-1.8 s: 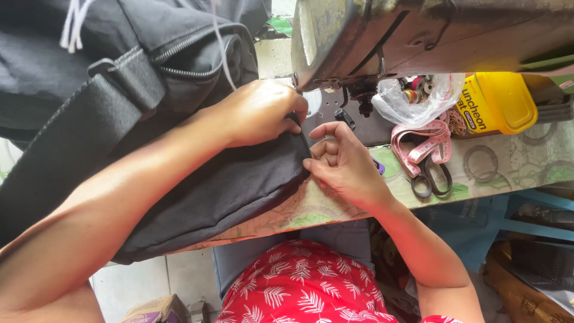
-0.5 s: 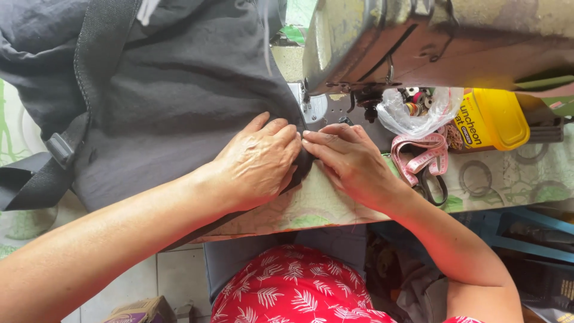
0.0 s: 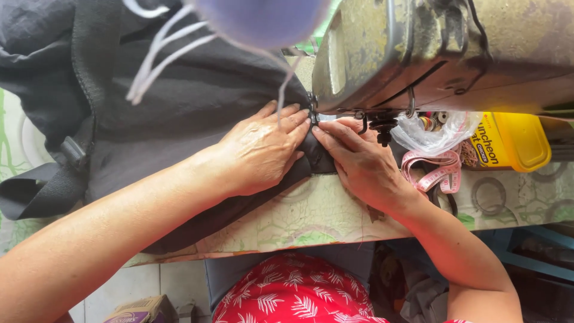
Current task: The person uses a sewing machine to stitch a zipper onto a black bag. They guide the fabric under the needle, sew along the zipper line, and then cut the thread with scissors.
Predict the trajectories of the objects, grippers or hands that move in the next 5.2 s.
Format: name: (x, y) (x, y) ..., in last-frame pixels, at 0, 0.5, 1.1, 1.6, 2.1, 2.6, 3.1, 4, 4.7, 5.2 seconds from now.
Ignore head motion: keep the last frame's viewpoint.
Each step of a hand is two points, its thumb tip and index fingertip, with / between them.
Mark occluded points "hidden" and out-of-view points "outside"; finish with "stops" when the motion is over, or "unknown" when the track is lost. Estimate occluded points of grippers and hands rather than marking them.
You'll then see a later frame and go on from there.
black fabric bag with strap: (161, 103) (174, 101) (176, 110) (179, 105) stops
left hand: (298, 154)/(307, 121) (300, 151)/(309, 116) (306, 186)/(313, 146) (305, 146)/(303, 140) (317, 161)/(308, 139) (304, 141)/(302, 138) (303, 143)/(303, 139) (305, 149)/(307, 141) (307, 146)/(305, 143) (304, 139)/(300, 135)
right hand: (335, 150)/(319, 136) (338, 149)/(319, 129) (345, 145)/(321, 140) (327, 153)/(322, 136) (325, 137)/(319, 132) (324, 134)/(321, 127) (320, 136)/(319, 133) (320, 137)/(316, 137) (316, 139)/(313, 137) (319, 132)/(321, 127)

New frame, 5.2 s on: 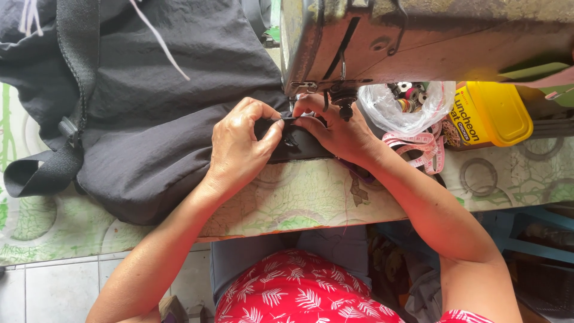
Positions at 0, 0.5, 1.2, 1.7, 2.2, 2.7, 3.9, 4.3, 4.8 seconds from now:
left hand: (280, 123)/(276, 120) (287, 130)/(281, 128) (287, 158)/(290, 144) (288, 155)/(288, 141) (289, 151)/(290, 139) (291, 153)/(290, 136) (286, 150)/(286, 136) (288, 149)/(290, 134) (287, 147)/(290, 131)
right hand: (296, 117)/(297, 112) (295, 128)/(292, 126) (310, 134)/(298, 137) (317, 136)/(299, 140) (323, 138)/(304, 142) (326, 130)/(304, 138) (317, 131)/(294, 124) (318, 132)/(294, 123) (319, 132)/(296, 120)

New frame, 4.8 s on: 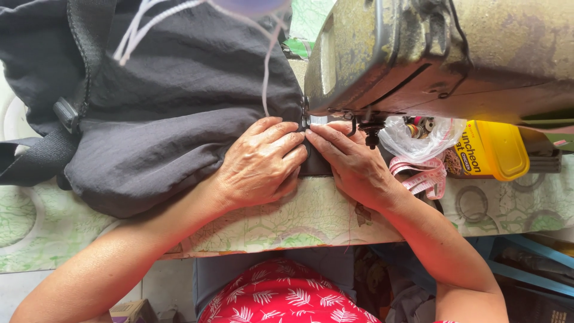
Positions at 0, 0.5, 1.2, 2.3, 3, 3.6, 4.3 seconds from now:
black fabric bag with strap: (160, 92) (164, 95) (171, 98) (177, 95) (177, 98) stops
left hand: (301, 165)/(305, 149) (300, 163)/(303, 149) (306, 156)/(301, 152) (298, 155)/(311, 149) (297, 157)/(298, 158) (301, 158)/(298, 156) (298, 150)/(291, 145)
right hand: (332, 152)/(311, 137) (332, 154)/(313, 145) (319, 156)/(313, 155) (317, 152)/(313, 149) (313, 151)/(310, 151) (314, 150)/(312, 149) (312, 148)/(310, 143)

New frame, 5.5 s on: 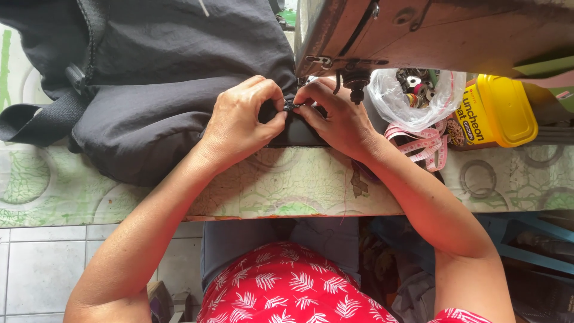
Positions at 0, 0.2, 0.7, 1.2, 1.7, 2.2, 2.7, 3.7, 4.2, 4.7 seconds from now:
left hand: (285, 114)/(277, 111) (284, 112)/(277, 102) (281, 110)/(285, 102) (282, 115)/(283, 100) (289, 132)/(289, 107) (289, 133)/(294, 126) (292, 121)/(290, 116) (303, 113)/(295, 106) (299, 108)/(294, 110) (289, 125)/(287, 114)
right hand: (301, 106)/(298, 101) (297, 101)/(293, 97) (303, 103)/(299, 101) (296, 107)/(296, 104) (296, 114)/(293, 114) (321, 117)/(308, 121) (324, 124)/(306, 126) (328, 130)/(306, 116) (331, 128)/(317, 109) (318, 129)/(308, 118)

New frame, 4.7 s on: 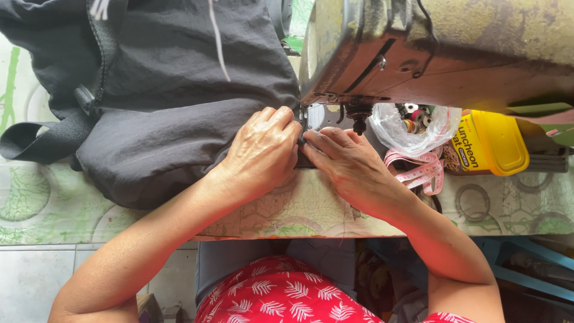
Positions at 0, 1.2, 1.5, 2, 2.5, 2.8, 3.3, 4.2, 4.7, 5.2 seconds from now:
left hand: (292, 148)/(290, 138) (295, 154)/(289, 151) (294, 157)/(289, 152) (294, 157)/(297, 144) (293, 158)/(297, 142) (292, 159)/(296, 141) (292, 158)/(296, 140) (292, 157)/(295, 145) stops
right hand: (321, 155)/(311, 144) (319, 164)/(297, 154) (323, 160)/(308, 154) (339, 140)/(312, 140) (336, 146)/(312, 149) (338, 148)/(312, 149) (336, 151)/(308, 148) (336, 153)/(305, 151) (335, 149)/(308, 145) (337, 154)/(307, 144)

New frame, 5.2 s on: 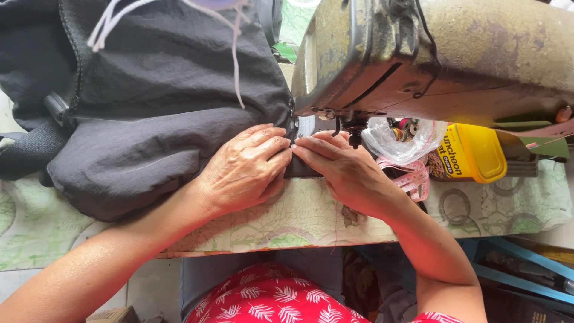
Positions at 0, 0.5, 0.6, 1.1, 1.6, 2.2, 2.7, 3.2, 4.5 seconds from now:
left hand: (285, 169)/(286, 155) (286, 161)/(287, 149) (287, 159)/(288, 147) (290, 150)/(293, 137) (290, 152)/(290, 142) (289, 156)/(290, 142) (291, 147)/(288, 138) (291, 148)/(287, 140) (287, 155)/(292, 141)
right hand: (329, 164)/(300, 154) (330, 162)/(299, 148) (330, 160)/(300, 148) (328, 158)/(302, 142) (328, 151)/(302, 144) (325, 153)/(300, 142) (324, 153)/(300, 145) (329, 162)/(296, 145) (327, 154)/(301, 147)

